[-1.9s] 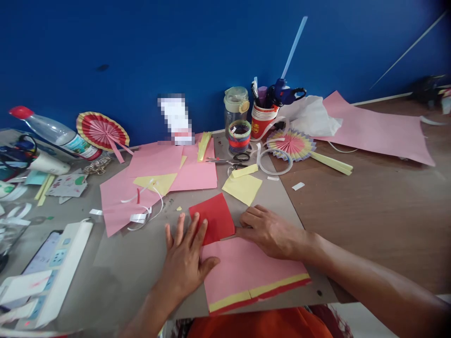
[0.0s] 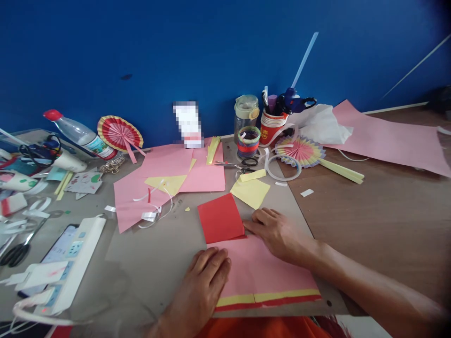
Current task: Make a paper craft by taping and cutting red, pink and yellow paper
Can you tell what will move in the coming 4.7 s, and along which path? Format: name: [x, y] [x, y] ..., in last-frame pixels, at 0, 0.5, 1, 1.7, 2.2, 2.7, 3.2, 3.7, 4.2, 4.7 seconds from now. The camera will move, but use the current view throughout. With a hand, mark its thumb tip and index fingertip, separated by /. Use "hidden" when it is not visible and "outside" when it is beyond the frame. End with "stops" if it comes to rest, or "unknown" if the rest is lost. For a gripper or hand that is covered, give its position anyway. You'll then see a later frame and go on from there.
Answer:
red paper square: [221, 219] [210, 225] [210, 228] [208, 215] [203, 212] [243, 259] [230, 235] [215, 258] [207, 239] [212, 230]
pink sheet with yellow and red border: [261, 272] [253, 252] [249, 253] [239, 254] [236, 246] [246, 216] [229, 268] [270, 253] [235, 264] [258, 233]
slim silver pen-like tool: [247, 229] [256, 201] [259, 202] [260, 219] [277, 190] [292, 221] stops
left hand: [223, 274]/[231, 262] [243, 284]/[238, 256] [207, 264]/[206, 250] [197, 236]/[183, 215] [194, 246]/[178, 230] unknown
right hand: [261, 228]/[244, 226] [269, 208]/[255, 197] [269, 214]/[257, 205] [268, 223]/[259, 221] [284, 207]/[276, 187] [276, 238]/[255, 239] [267, 214]/[245, 227] [275, 218]/[263, 213] [258, 213]/[248, 198] [268, 218]/[253, 207]

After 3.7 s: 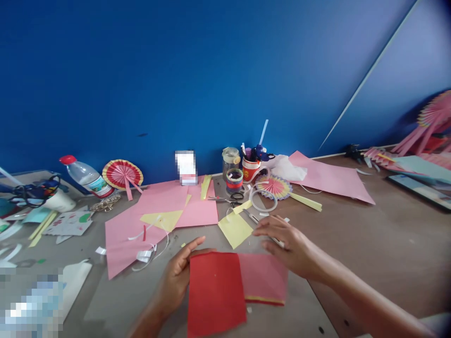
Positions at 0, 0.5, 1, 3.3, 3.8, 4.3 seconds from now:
red paper square: [216, 293] [208, 271] [211, 262] hidden hidden hidden
pink sheet with yellow and red border: [264, 278] [235, 292] [252, 261] hidden hidden hidden
black-handled scissors: [231, 199] [231, 199] [231, 199] [236, 196] [239, 208] [243, 212]
small yellow paper strip: [242, 207] [242, 207] [242, 207] hidden [255, 224] hidden
left hand: [202, 257]/[204, 238] [206, 237]/[206, 224] [204, 234]/[205, 221] unknown
right hand: [263, 243]/[253, 240] [250, 239]/[241, 227] [258, 245]/[246, 236] [241, 204]/[232, 197] [245, 212]/[230, 210] [239, 221]/[236, 200]

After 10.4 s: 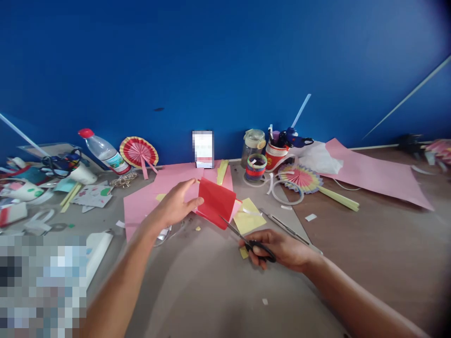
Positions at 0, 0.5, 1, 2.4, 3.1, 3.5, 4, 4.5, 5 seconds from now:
red paper square: [216, 203] [224, 202] [230, 203] [231, 204] [232, 205] [234, 204] [236, 204] stops
black-handled scissors: [249, 243] [252, 245] [249, 242] [252, 242] [253, 240] [252, 240] [252, 239] [252, 236] [251, 234]
left hand: [201, 197]/[197, 180] [218, 187]/[217, 173] [225, 186]/[221, 171] [226, 190]/[222, 174] [226, 190]/[223, 173] [228, 189]/[224, 173] [231, 190]/[226, 175] stops
right hand: [251, 250]/[241, 250] [251, 252]/[241, 249] [258, 251]/[243, 236] [261, 248]/[248, 240] [262, 246]/[248, 237] [260, 246]/[247, 239] [259, 244]/[247, 236] [261, 241]/[248, 233] [261, 239]/[249, 229]

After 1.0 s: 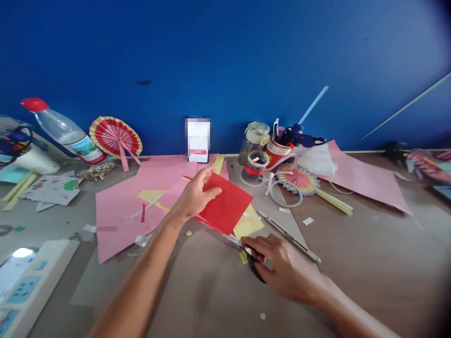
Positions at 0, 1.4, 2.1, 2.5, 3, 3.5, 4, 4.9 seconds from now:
red paper square: [225, 204] [227, 205] [228, 206] [230, 205] [233, 205] [234, 204] [235, 205] [216, 191]
black-handled scissors: [247, 251] [256, 249] [256, 246] [256, 246] [255, 244] [255, 241] [255, 240] [280, 222]
left hand: [224, 187]/[219, 168] [225, 191]/[220, 171] [225, 192]/[221, 171] [227, 191]/[222, 171] [232, 192]/[226, 173] [230, 190]/[224, 171] [233, 190]/[226, 173] [214, 175]/[209, 165]
right hand: [257, 261]/[240, 243] [260, 257]/[245, 246] [262, 254]/[245, 243] [259, 255]/[245, 246] [258, 252]/[245, 242] [260, 249]/[246, 238] [260, 247]/[246, 235] [274, 230]/[259, 215]

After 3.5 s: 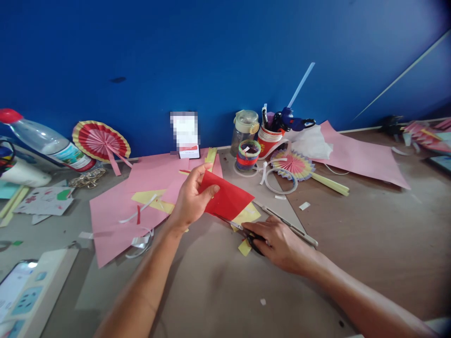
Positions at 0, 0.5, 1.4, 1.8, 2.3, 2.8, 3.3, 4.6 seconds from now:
red paper square: [228, 197] [229, 198] [208, 186] [208, 286] [200, 326] stops
pink sheet with yellow and red border: [174, 190] [174, 190] [174, 190] [174, 190] [209, 193] [216, 206] [227, 231] [228, 226]
black-handled scissors: [246, 233] [245, 232] [264, 211] [268, 213] [257, 227] [281, 201] [279, 208] [280, 202]
left hand: [220, 184]/[213, 165] [222, 184]/[214, 167] [200, 170]/[196, 161] [224, 257]/[232, 231] [220, 205]/[219, 210] [216, 217]/[218, 217] [213, 233]/[221, 212] [204, 218]/[215, 206]
right hand: [256, 239]/[242, 230] [256, 237]/[242, 226] [269, 219]/[253, 205] [269, 222]/[254, 214] [263, 232]/[249, 229] [285, 210]/[278, 196] [282, 208]/[271, 192] [243, 270]/[228, 261]

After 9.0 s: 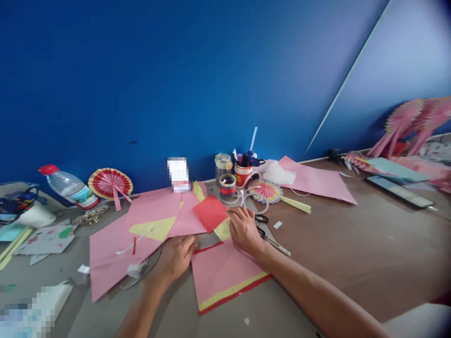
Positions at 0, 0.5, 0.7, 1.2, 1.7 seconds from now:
red paper square: [211, 212] [211, 212] [211, 212] [209, 223] [212, 221]
left hand: [194, 243]/[200, 242] [202, 252]/[203, 255] [201, 250]/[202, 254] [202, 247]/[207, 248] [205, 243]/[209, 229]
right hand: [231, 221]/[223, 215] [228, 226]/[227, 227] [235, 217]/[232, 218] [233, 220]/[230, 223] [241, 206]/[245, 190]

